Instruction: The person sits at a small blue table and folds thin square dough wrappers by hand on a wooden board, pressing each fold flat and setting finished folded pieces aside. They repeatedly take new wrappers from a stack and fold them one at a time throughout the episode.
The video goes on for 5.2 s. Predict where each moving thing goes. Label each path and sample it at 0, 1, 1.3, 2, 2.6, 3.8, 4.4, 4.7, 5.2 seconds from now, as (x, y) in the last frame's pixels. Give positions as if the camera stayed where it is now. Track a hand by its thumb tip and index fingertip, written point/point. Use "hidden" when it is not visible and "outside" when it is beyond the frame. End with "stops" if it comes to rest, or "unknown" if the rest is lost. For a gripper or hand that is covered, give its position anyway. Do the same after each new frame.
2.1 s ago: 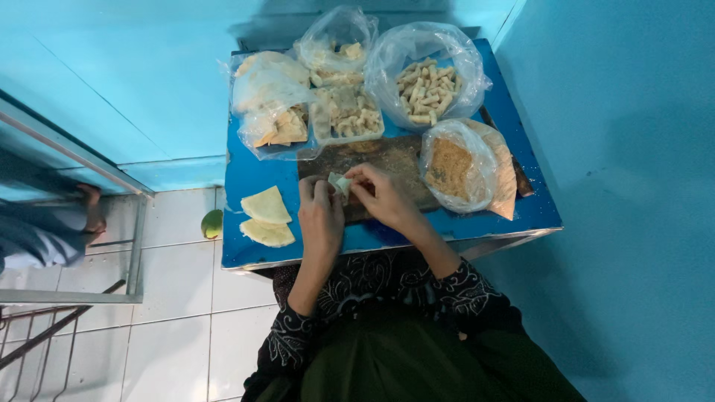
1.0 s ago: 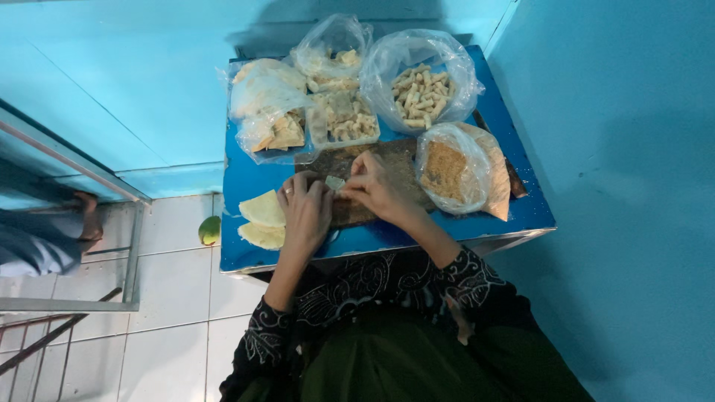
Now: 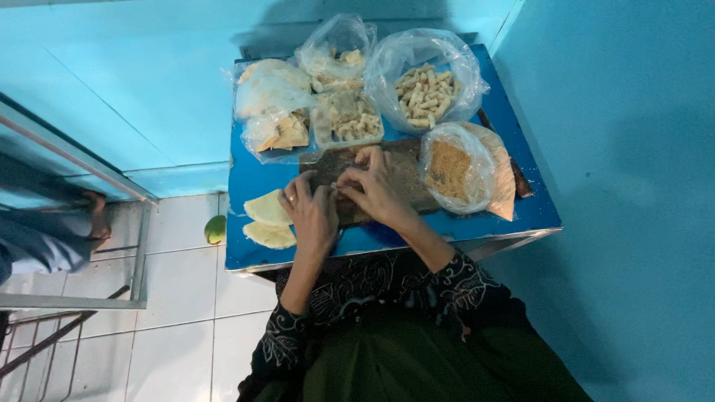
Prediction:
stack of pale dough wrappers: (266, 208) (266, 208) (266, 208) (272, 208) (275, 211) (328, 201) (343, 190) (337, 187) (346, 186)
left hand: (333, 194)/(328, 191) (295, 199)/(293, 183) (269, 208)/(260, 201) (268, 211)/(251, 195) (266, 203)/(260, 197) (261, 236)/(255, 234) (329, 199)/(331, 190) (324, 199)/(334, 198) (343, 205)/(340, 192)
right hand: (339, 190)/(344, 184) (327, 165)/(338, 148) (338, 185)/(346, 173) (420, 103)/(408, 80) (283, 225)/(273, 187) (332, 207)/(331, 189) (350, 187)/(344, 169) (339, 209)/(343, 188) (356, 207)/(355, 200)

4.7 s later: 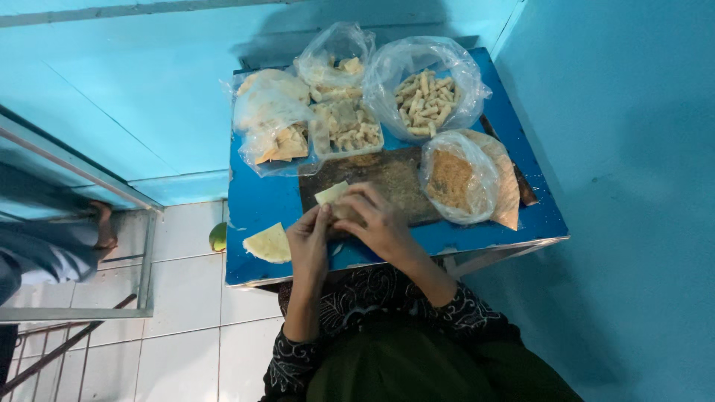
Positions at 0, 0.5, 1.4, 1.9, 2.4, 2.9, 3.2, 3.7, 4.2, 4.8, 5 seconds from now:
stack of pale dough wrappers: (336, 200) (346, 200) (336, 212) (320, 218) (333, 213) (335, 212) (335, 212) (338, 211) (308, 223) (285, 227) (284, 226)
thin fan-shaped dough wrapper: hidden hidden (376, 182) (344, 198) (346, 195) (346, 195) (346, 195) (346, 195) (346, 195) hidden hidden
pale dough wrapper: hidden hidden hidden hidden hidden hidden hidden hidden (386, 182) (346, 200) (346, 201)
left hand: (326, 207)/(336, 206) (345, 214)/(342, 201) (317, 218)/(326, 217) (305, 224)/(313, 219) (326, 220)/(334, 219) (339, 219)/(340, 215) (336, 219)/(340, 214) (339, 219)/(339, 216) (292, 228)/(292, 221) (276, 230)/(262, 215) (276, 225)/(259, 209)
right hand: (340, 218)/(344, 197) (358, 216)/(357, 208) (385, 175)/(382, 170) (353, 215)/(347, 200) (345, 224)/(347, 212) (351, 222)/(351, 216) (349, 221)/(349, 210) (353, 216)/(351, 211) (399, 170)/(393, 169) (349, 222)/(351, 214) (346, 225)/(346, 211)

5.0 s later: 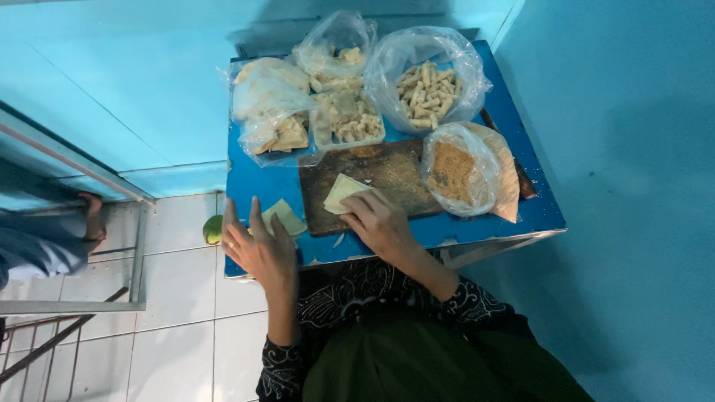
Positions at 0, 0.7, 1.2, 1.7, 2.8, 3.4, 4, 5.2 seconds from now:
left hand: (274, 218)/(257, 201) (371, 223)/(362, 203) (375, 222)/(363, 201) (376, 223)/(363, 204) (375, 223)/(364, 204) (376, 223)/(365, 204) (375, 225)/(365, 205) (339, 235)/(332, 222)
right hand: (345, 218)/(345, 203) (365, 147)/(352, 130) (363, 147)/(361, 140) (368, 132)/(366, 127) (389, 167)/(358, 174) (377, 176)/(353, 173) (370, 182)/(347, 181) (518, 162)/(523, 143)

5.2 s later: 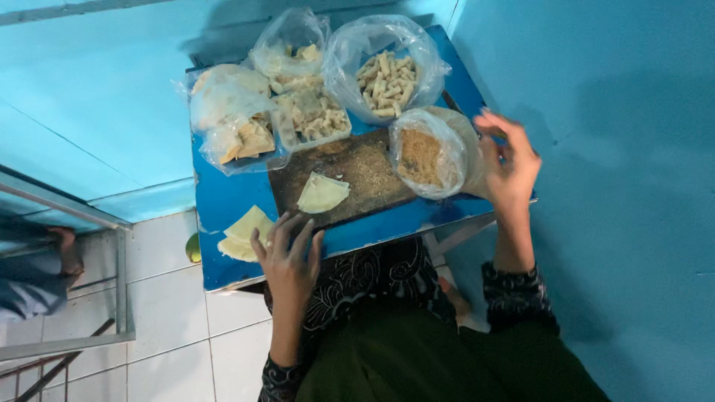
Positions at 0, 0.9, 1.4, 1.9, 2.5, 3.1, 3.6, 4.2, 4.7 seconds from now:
left hand: (320, 234)/(311, 222) (307, 244)/(303, 236) (300, 221)/(291, 219) (308, 213)/(299, 215) (307, 211)/(302, 213) (313, 208)/(307, 207) (316, 201)/(314, 199) stops
right hand: (485, 140)/(486, 121) (444, 188)/(455, 154) (397, 168)/(393, 141) (416, 175)/(402, 152) (365, 166)/(361, 149) (347, 190)/(351, 181) (344, 192)/(346, 184) (345, 191)/(347, 173) (348, 195)/(350, 176)

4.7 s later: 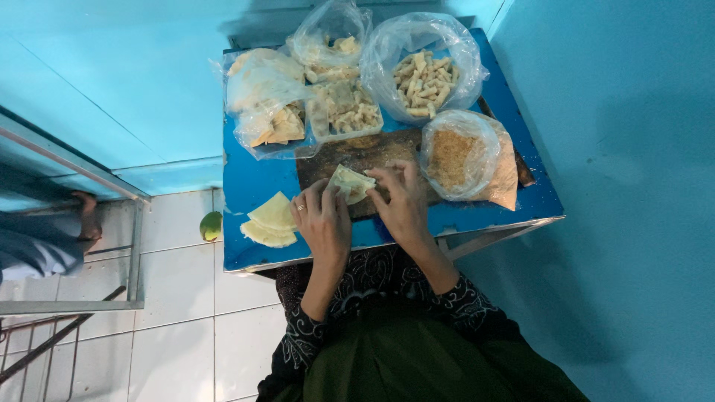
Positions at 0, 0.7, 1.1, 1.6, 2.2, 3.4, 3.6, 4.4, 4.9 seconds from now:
pale dough wrapper: (351, 184) (350, 185) (350, 185) (344, 182) (343, 179) (341, 177) (342, 175) (340, 175) (340, 165)
left hand: (338, 194)/(334, 188) (341, 196)/(337, 192) (341, 197)/(336, 193) (340, 195)/(334, 191) (338, 194)/(334, 189) (339, 193)/(334, 187) (339, 187)/(336, 181) (338, 187)/(327, 163) (340, 189)/(333, 171)
right hand: (369, 192)/(373, 172) (370, 191)/(373, 181) (369, 192)/(370, 175) (358, 193)/(357, 182) (354, 197)/(349, 180) (349, 185)/(351, 177) (350, 185)/(348, 179) (346, 181)/(351, 176) (332, 157)/(341, 145)

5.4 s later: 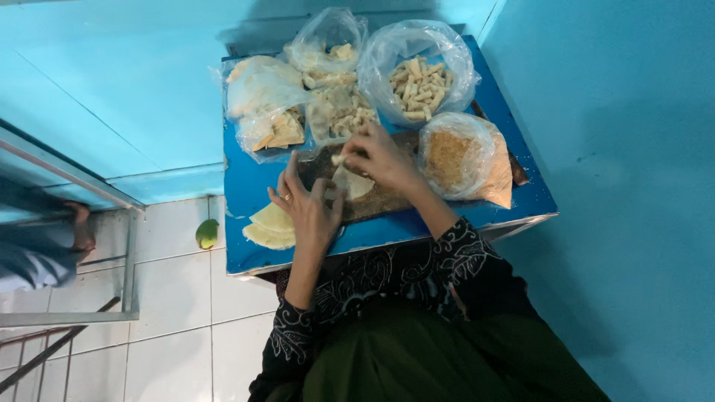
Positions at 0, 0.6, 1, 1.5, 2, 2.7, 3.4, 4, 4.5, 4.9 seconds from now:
pale dough wrapper: (337, 160) (346, 214) (343, 214) (346, 210) (356, 207) (355, 206) (355, 205) (352, 213) stops
left hand: (344, 192)/(331, 191) (338, 218)/(333, 212) (339, 217)/(336, 212) (340, 213)/(335, 206) (348, 216)/(344, 214) (348, 216)/(341, 210) (347, 214)/(340, 209) (344, 218)/(338, 212) (348, 222)/(343, 220) (343, 222)/(337, 219)
right hand: (345, 162)/(348, 156) (353, 217)/(352, 208) (348, 217)/(352, 209) (349, 208)/(353, 201) (361, 184)/(365, 174) (390, 173)/(374, 157) (376, 165)/(359, 160) (361, 218)/(364, 208) (361, 223)/(360, 205) (358, 216)/(363, 210)

